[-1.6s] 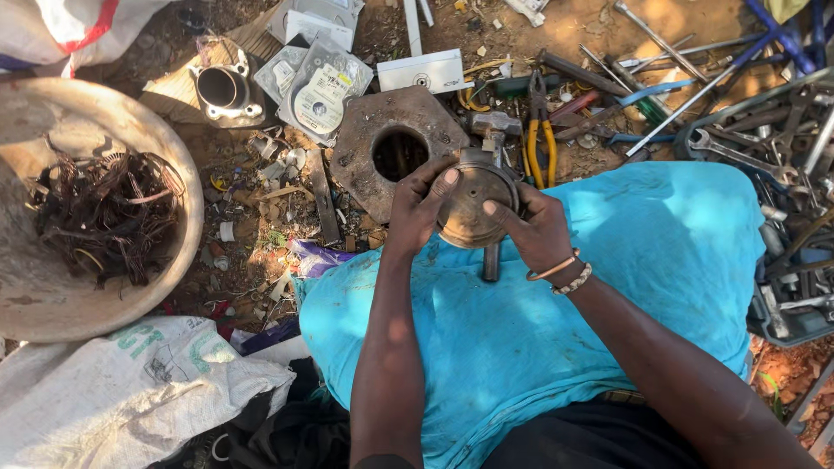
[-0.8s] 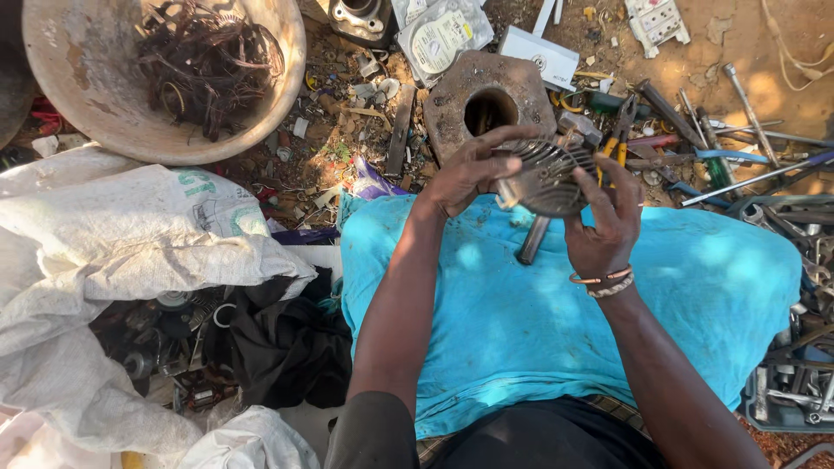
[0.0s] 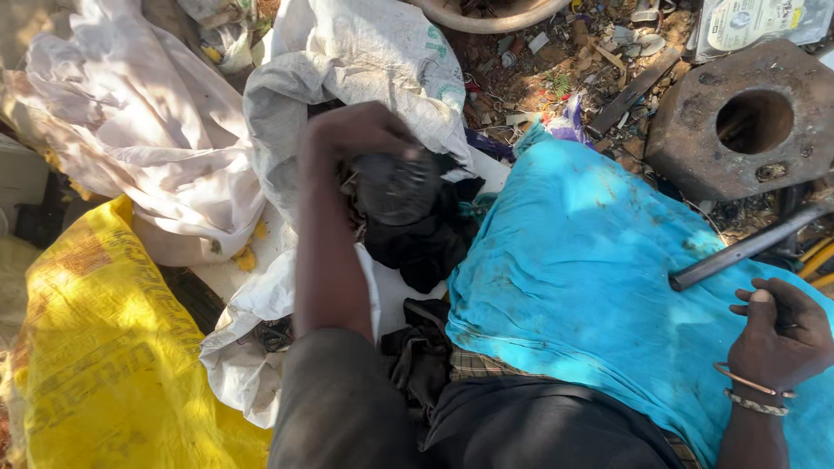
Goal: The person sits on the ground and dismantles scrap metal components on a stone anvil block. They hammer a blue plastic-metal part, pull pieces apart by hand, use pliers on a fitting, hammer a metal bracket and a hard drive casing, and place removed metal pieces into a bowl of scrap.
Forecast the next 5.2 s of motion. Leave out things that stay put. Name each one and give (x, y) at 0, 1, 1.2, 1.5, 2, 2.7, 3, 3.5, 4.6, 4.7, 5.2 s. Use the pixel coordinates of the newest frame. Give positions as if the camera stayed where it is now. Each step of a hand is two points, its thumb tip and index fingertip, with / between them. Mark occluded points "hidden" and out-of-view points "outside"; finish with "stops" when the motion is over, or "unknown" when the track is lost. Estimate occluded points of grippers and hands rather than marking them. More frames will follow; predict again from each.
silver door closer with hinged arm: outside outside outside outside outside outside outside outside (802, 184) (801, 186) (818, 183)
left hand: (408, 159)/(412, 143) (334, 105)/(307, 75) (492, 93)/(471, 59) (721, 29)/(713, 21) (664, 22)/(662, 15) (692, 25)/(684, 22) (747, 40)/(735, 30) outside/(740, 11) (606, 15)/(636, 31) (603, 14)/(632, 32) (614, 15)/(638, 34)
right hand: (762, 297)/(765, 289) (746, 300)/(749, 290) (717, 289)/(720, 279) (718, 289)/(718, 280) outside outside outside outside (768, 207)/(750, 175) (761, 210)/(753, 174) (797, 195)/(782, 165)

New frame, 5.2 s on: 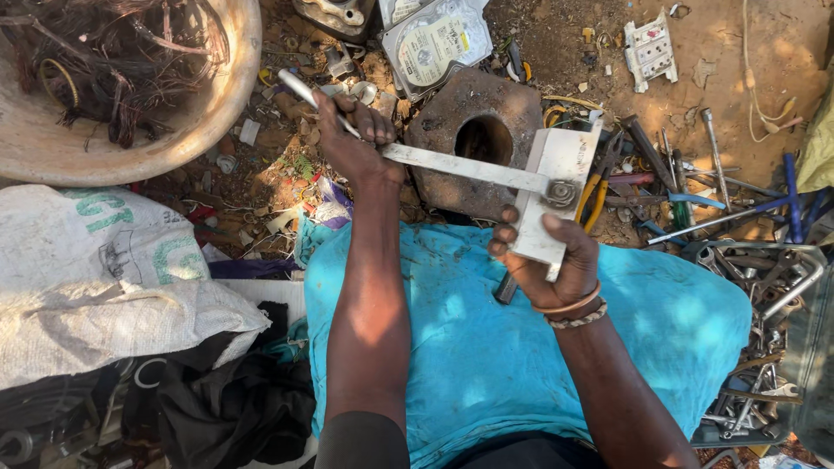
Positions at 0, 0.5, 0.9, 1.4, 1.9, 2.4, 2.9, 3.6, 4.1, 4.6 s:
silver door closer with hinged arm: (555, 195) (542, 223) (560, 192) (646, 91) (598, 34) stops
hard drive with yellowish label and green circuit board: (437, 43) (437, 43) (437, 43) (437, 43) (437, 39) (427, 93) (485, 158) (490, 133) (498, 138) (482, 131)
left hand: (311, 96)/(346, 108) (310, 104)/(343, 116) (330, 88)/(359, 105) (344, 71)/(372, 51) (326, 83)/(343, 73) (339, 85)/(344, 79) (448, 120)/(429, 118) (448, 123)/(448, 81) (482, 147)/(487, 84) (452, 151)/(423, 100)
right hand: (550, 227)/(526, 192) (524, 270)/(506, 218) (557, 218)/(527, 182) (694, 70)/(644, 46) (458, 41)/outside (475, 122)/(464, 102) (509, 210)/(541, 170) (508, 192)/(561, 146) (549, 239)/(552, 222) (545, 301)/(545, 285)

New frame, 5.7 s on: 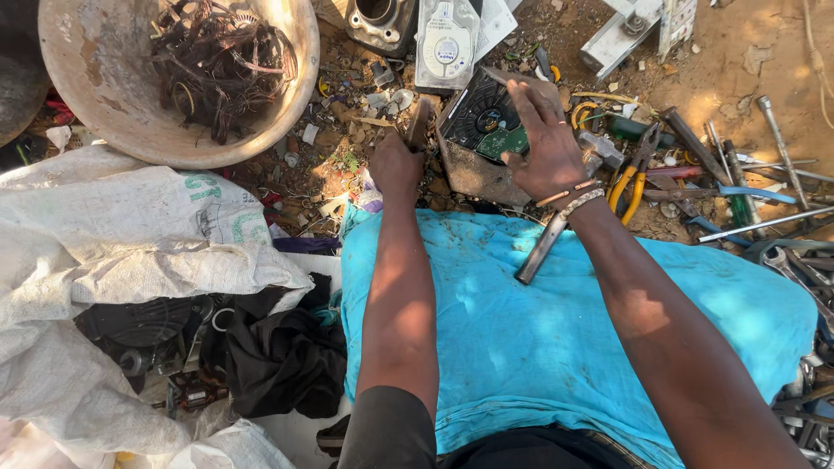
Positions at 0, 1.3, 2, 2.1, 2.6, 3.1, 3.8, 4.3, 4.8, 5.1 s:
hard drive with yellowish label and green circuit board: (486, 120) (504, 118) (505, 116) (503, 115) (506, 113) (516, 108) (516, 134) (517, 129) (519, 134) (520, 135)
flat dark steel chisel: (418, 126) (608, 85) (528, 95) (520, 98) (525, 95) (524, 92) (564, 92) (561, 83) (557, 95) (563, 95)
hammer with steel handle: (560, 219) (560, 219) (560, 219) (560, 219) (560, 219) (560, 219) (567, 210) (645, 212) (672, 189) (816, 168)
left hand: (417, 153)/(398, 141) (497, 107)/(486, 71) (501, 98)/(490, 68) (502, 96)/(489, 65) (503, 97)/(491, 67) (545, 132)/(529, 68) (542, 131)/(540, 105) (539, 128)/(535, 105) (533, 131)/(534, 112) (535, 135)/(534, 117)
right hand: (506, 160)/(515, 81) (595, 130)/(618, 106) (565, 87)/(554, 82) (545, 95)/(546, 87) (557, 90)/(556, 80) (551, 84)/(532, 53) (560, 222)/(568, 219) (615, 217)/(628, 206) (645, 229)/(676, 151) (733, 184)/(791, 104)

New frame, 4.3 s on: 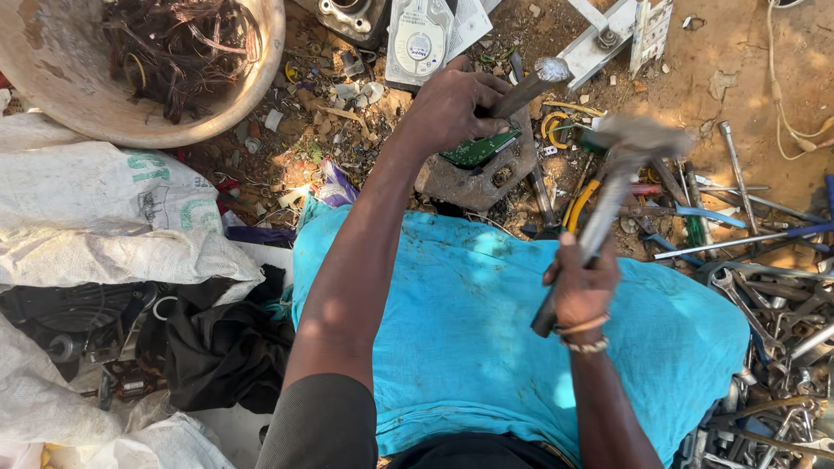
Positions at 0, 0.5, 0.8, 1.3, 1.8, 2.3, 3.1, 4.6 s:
hard drive with yellowish label and green circuit board: (480, 134) (482, 140) (483, 141) (486, 139) (485, 142) (485, 142) (486, 139) (465, 125)
flat dark steel chisel: (524, 91) (519, 104) (525, 104) (525, 105) (523, 101) (519, 105) (513, 110) (501, 104)
hammer with steel handle: (596, 228) (609, 209) (726, 202) (744, 208) (686, 197) (712, 185) (777, 283) (528, 306)
left hand: (501, 135)/(499, 111) (496, 137)/(497, 119) (497, 142)/(497, 124) (497, 141)/(496, 123) (501, 135)/(507, 110) (500, 138)/(512, 92) (499, 139)/(499, 43) (456, 132)/(446, 75)
right hand: (568, 230)/(582, 220) (585, 247)/(621, 171) (660, 211)/(720, 136) (652, 215)/(717, 159) (638, 176)/(658, 157) (652, 184)/(671, 167) (742, 187)/(771, 130) (533, 242)/(555, 211)

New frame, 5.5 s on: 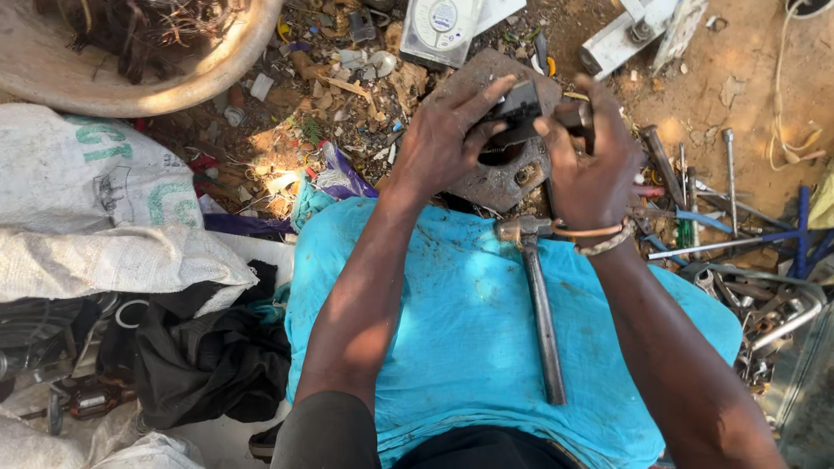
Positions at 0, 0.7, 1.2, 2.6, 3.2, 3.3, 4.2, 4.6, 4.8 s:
hard drive with yellowish label and green circuit board: (509, 115) (498, 130) (501, 124) (504, 119) (509, 122) (506, 118) (505, 123) (505, 118) (506, 112)
flat dark steel chisel: (568, 117) (535, 131) (532, 136) (531, 128) (532, 88) (531, 92) (537, 107) (543, 99) (539, 114)
hammer with steel handle: (541, 309) (564, 304) (657, 264) (728, 298) (576, 299) (566, 301) (564, 293) stops
left hand: (503, 128)/(514, 76) (506, 116)/(499, 87) (500, 99)/(494, 93) (494, 78)/(500, 70) (512, 77)/(483, 62) (507, 80)/(483, 55) (520, 96)/(493, 75) (519, 98)/(495, 78) (523, 103)/(498, 80)
right hand: (544, 124)/(581, 78) (541, 269)/(541, 254) (611, 243)/(664, 206) (658, 244)/(702, 211) (564, 269)/(563, 261) (549, 266)/(545, 260) (524, 103)/(565, 80) (528, 97)/(567, 76) (554, 132)/(598, 103)

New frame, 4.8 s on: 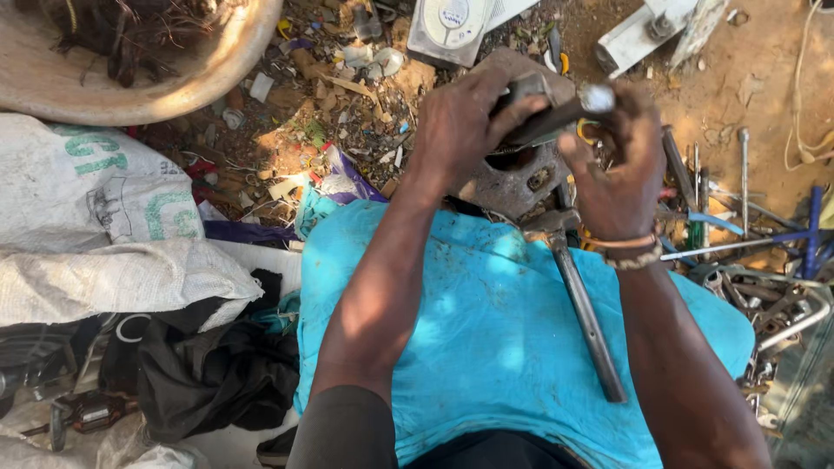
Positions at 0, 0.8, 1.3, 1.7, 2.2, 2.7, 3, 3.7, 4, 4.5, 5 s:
hard drive with yellowish label and green circuit board: (521, 115) (520, 128) (525, 124) (522, 131) (520, 128) (525, 124) (524, 122) (538, 104) (573, 98) (554, 89) (553, 101)
flat dark steel chisel: (556, 117) (547, 123) (548, 127) (537, 138) (532, 135) (529, 125) (534, 121) (528, 131) (580, 120) (558, 147) (619, 94)
hammer with steel handle: (581, 306) (825, 371) (804, 239) (653, 230) (649, 231) (567, 301) stops
left hand: (541, 107)/(513, 80) (512, 87)/(496, 98) (510, 84)/(502, 92) (507, 88)/(499, 96) (504, 84)/(496, 96) (524, 95)/(505, 68) (506, 79)/(495, 88) (539, 85)/(518, 85) (560, 99)/(540, 75) (556, 86)/(536, 62) (555, 88)/(544, 54)
right hand: (573, 137)/(621, 106) (775, 326)/(833, 288) (714, 258)/(759, 221) (623, 218)/(647, 186) (625, 207)/(647, 207) (549, 272)/(547, 258) (560, 149)/(605, 115) (507, 140)/(542, 135) (604, 95)/(624, 105) (581, 139)/(625, 130) (659, 59)/(712, 61)

